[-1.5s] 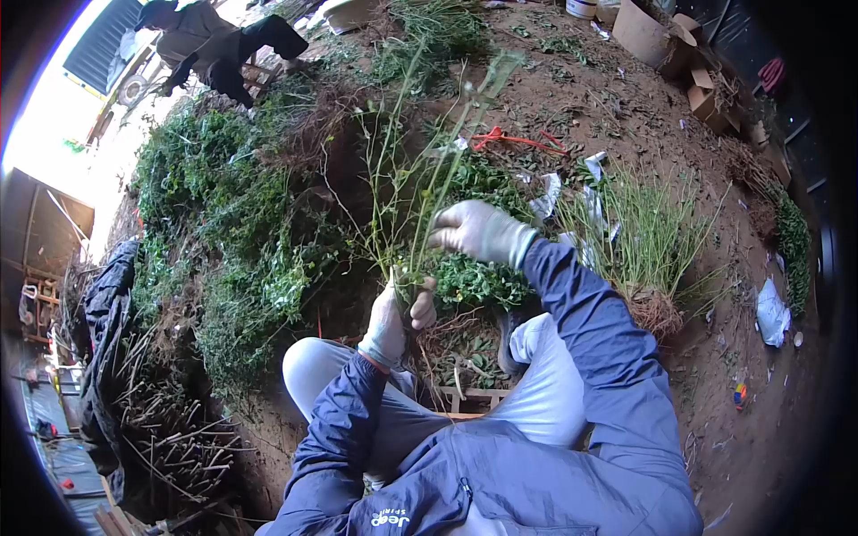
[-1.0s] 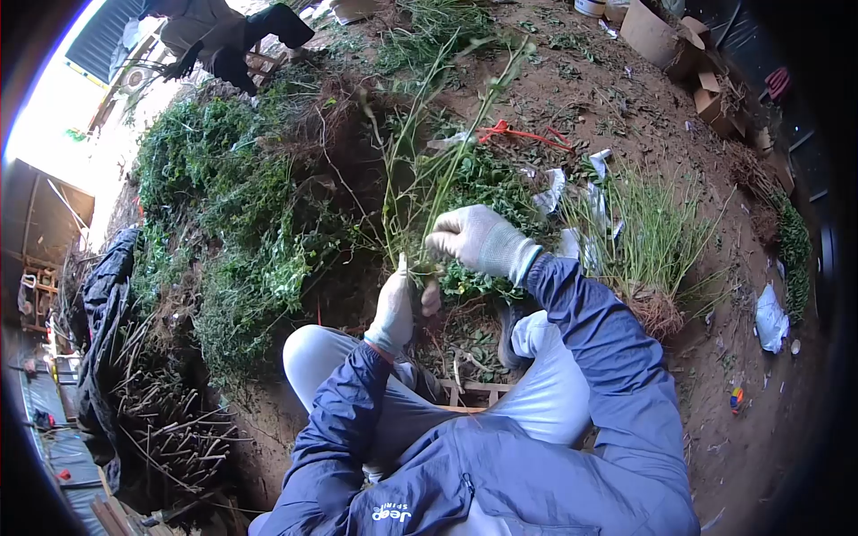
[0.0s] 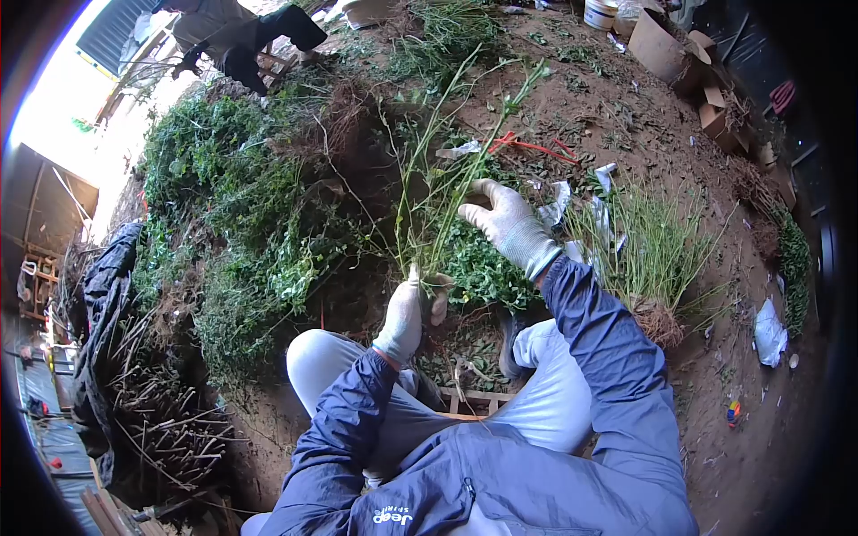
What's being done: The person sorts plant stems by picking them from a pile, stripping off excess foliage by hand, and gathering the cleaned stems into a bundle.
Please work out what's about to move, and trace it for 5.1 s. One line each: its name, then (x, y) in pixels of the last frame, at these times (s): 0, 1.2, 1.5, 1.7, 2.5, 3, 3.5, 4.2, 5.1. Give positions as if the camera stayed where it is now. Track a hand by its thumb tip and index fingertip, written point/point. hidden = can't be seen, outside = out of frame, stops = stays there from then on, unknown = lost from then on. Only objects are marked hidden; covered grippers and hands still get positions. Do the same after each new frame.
branched green plant stem: (426, 198) (404, 207) (416, 205) (436, 204) (469, 219) (391, 207) (592, 105) (696, 288) hidden
left hand: (411, 263)/(451, 282) (405, 261)/(437, 266) (419, 271)/(436, 279) (432, 279)/(439, 284) (442, 279)/(445, 296) (393, 260)/(424, 268) (400, 268)/(414, 249) (439, 273)/(447, 271) (431, 281)/(433, 270)
right hand: (460, 208)/(463, 192) (428, 315)/(431, 297) (459, 280)/(461, 272) (514, 186)/(513, 171) (623, 180)/(617, 181) (423, 312)/(429, 292) (595, 172)/(598, 164) (660, 322)/(679, 314) (685, 331)/(699, 318)

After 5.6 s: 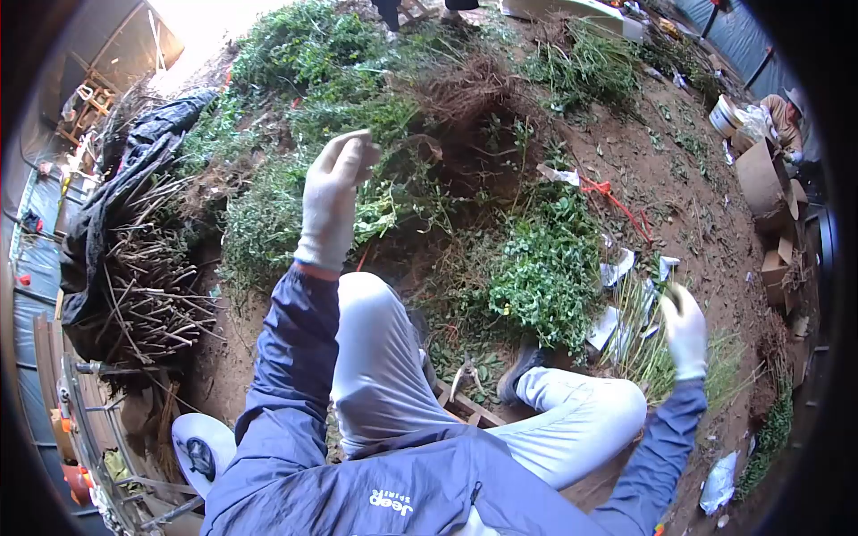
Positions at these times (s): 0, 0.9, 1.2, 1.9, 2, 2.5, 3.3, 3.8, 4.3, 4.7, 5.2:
slender leafy plant stem: hidden (426, 196) (460, 160) (506, 139) (509, 150) (500, 165) (431, 152) (482, 136) (547, 171) (581, 200) (616, 257)
left hand: (360, 143)/(374, 137) (456, 230)/(454, 232) (489, 201)/(491, 203) (498, 195)/(515, 191) (498, 204)/(515, 201) (508, 215)/(530, 214) (463, 200)/(477, 190) (493, 222)/(502, 215) (524, 245)/(531, 251) (537, 270)/(540, 280) (553, 299)/(549, 311)
right hand: (666, 303)/(673, 291) (530, 309)/(540, 298) (536, 304)/(543, 294) (574, 261)/(568, 248) (556, 266)/(549, 250) (550, 257)/(546, 252) (628, 243)/(622, 241) (619, 244)/(613, 241) (572, 249)/(569, 239) (574, 236)/(561, 237) (697, 249)/(686, 241)

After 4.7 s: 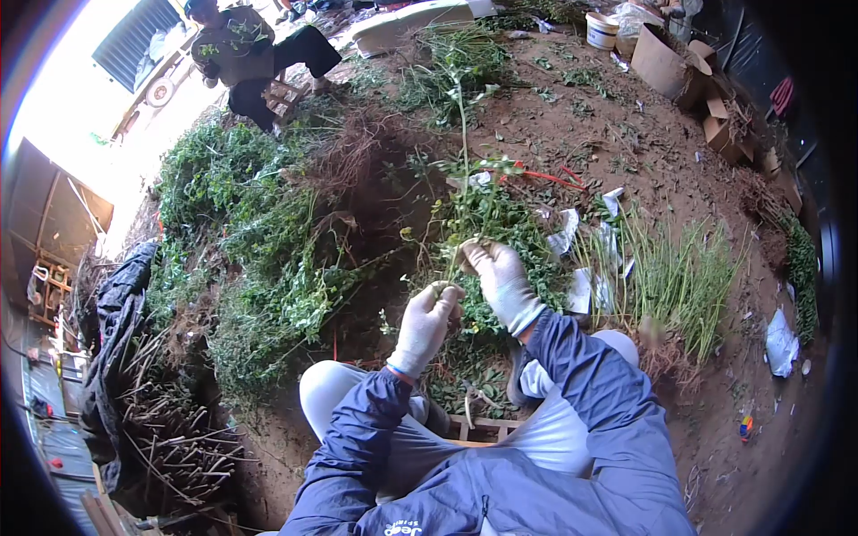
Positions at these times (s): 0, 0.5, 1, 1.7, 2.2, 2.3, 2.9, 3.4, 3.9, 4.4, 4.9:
slender leafy plant stem: (460, 208) (520, 238) (474, 228) (512, 243) (543, 271) (533, 285) (470, 234) (498, 249) (464, 251) (473, 255) (492, 257)
left hand: (451, 290)/(461, 296) (477, 307)/(483, 319) (462, 289)/(463, 295) (480, 305)/(476, 303) (473, 346)/(473, 344) (464, 348)/(465, 343) (433, 303)/(434, 299) (437, 313)/(441, 301) (427, 309)/(426, 299) (439, 311)/(434, 309) (443, 314)/(435, 314)
right hand: (469, 243)/(459, 250) (600, 177)/(584, 178) (534, 218)/(533, 215) (520, 209)/(502, 227) (613, 181)/(602, 185) (634, 185)/(621, 186) (566, 230)/(571, 232) (459, 282)/(456, 272) (502, 230)/(496, 234) (477, 245)/(466, 260) (650, 175)/(637, 174)

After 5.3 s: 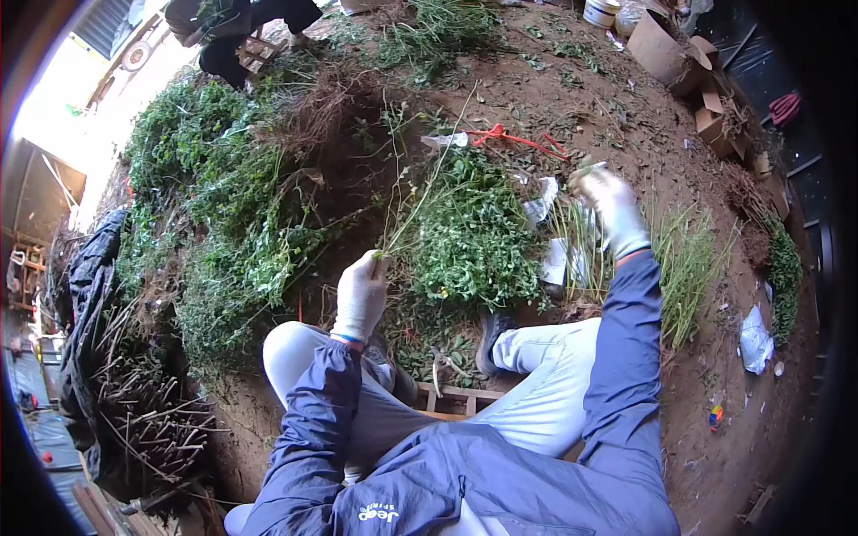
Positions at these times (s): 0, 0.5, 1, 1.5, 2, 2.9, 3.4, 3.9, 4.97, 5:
slender leafy plant stem: (418, 204) (418, 204) (436, 208) (444, 214) (421, 202) (462, 140) (689, 272) hidden hidden hidden
left hand: (387, 259)/(384, 263) (392, 259)/(391, 265) (399, 263)/(396, 262) (405, 269)/(401, 262) (393, 259)/(398, 264) (387, 248)/(401, 228) (421, 261)/(432, 256) (438, 302)/(435, 298) (335, 165)/(325, 162) (329, 159)/(320, 155)
right hand: (591, 180)/(582, 177) (435, 210)/(422, 213) (431, 201)/(430, 206) (447, 200)/(449, 171) (505, 166)/(502, 165) (455, 223)/(461, 217) (672, 307)/(677, 309) (623, 235)/(624, 233) (448, 268)/(455, 255) (449, 265)/(455, 252)

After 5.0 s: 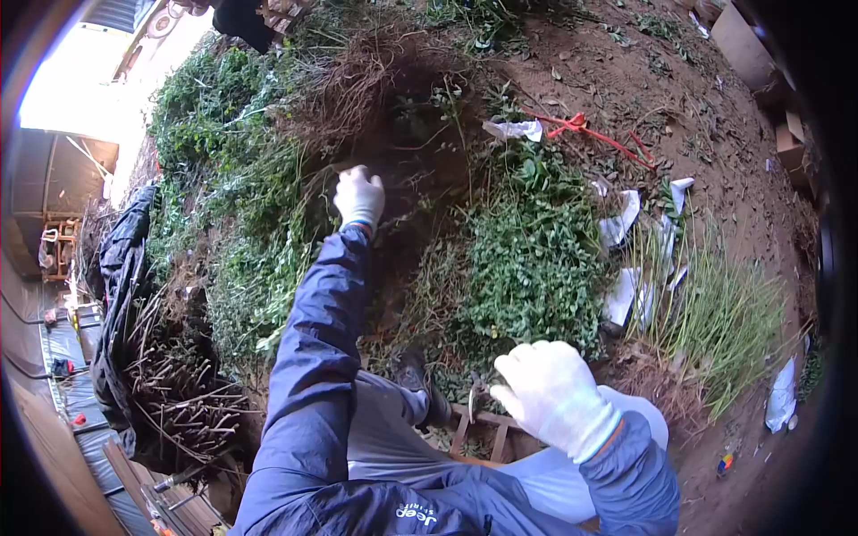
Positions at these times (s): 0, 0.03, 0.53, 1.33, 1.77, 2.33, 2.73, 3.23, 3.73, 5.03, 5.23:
leafy plant with bushy brown roots: hidden hidden (284, 175) (26, 301) (417, 472) (471, 403) (412, 339) (439, 366) (399, 373) (413, 378) (396, 383)
left hand: (369, 172)/(357, 166) (361, 164)/(349, 157) (336, 167)/(331, 164) unknown
right hand: (499, 398)/(511, 380) (501, 394)/(512, 377) (497, 378)/(510, 359) (474, 447)/(490, 425) (562, 477)/(563, 449) (487, 390)/(496, 344) (440, 351)/(446, 318) (436, 367)/(436, 335) (435, 390)/(453, 376) (449, 386)/(464, 347) (453, 385)/(464, 380)

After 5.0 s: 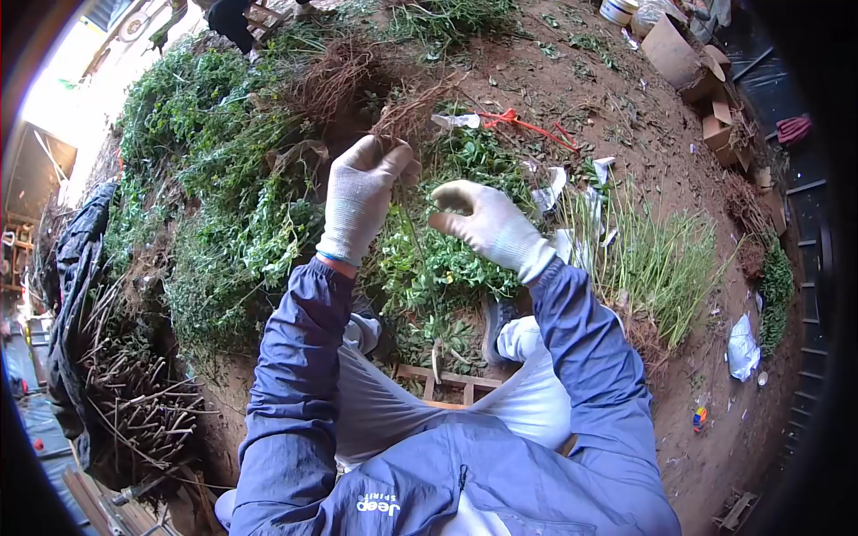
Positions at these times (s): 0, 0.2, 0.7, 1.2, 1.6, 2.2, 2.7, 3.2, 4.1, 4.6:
leafy plant with bushy brown roots: (406, 214) (394, 215) (381, 198) (368, 199) (351, 202) (324, 172) (380, 164) (396, 182) (344, 159) (314, 152)
left hand: (402, 148)/(407, 149) (371, 131)/(376, 132) (337, 126)/(346, 136) (308, 126)/(317, 138) (266, 133)/(273, 137) (218, 155)/(232, 152) (322, 129)/(335, 131) (365, 141)/(380, 147) (267, 135)/(280, 139) (219, 147)/(233, 146)
right hand: (434, 220)/(440, 202) (435, 228)/(441, 237) (429, 238)/(432, 218) (416, 248)/(428, 268) (444, 280)/(456, 283) (526, 277)/(523, 261) (422, 227)/(427, 202) (399, 202)/(403, 199) (450, 272)/(454, 285) (514, 269)/(512, 258)

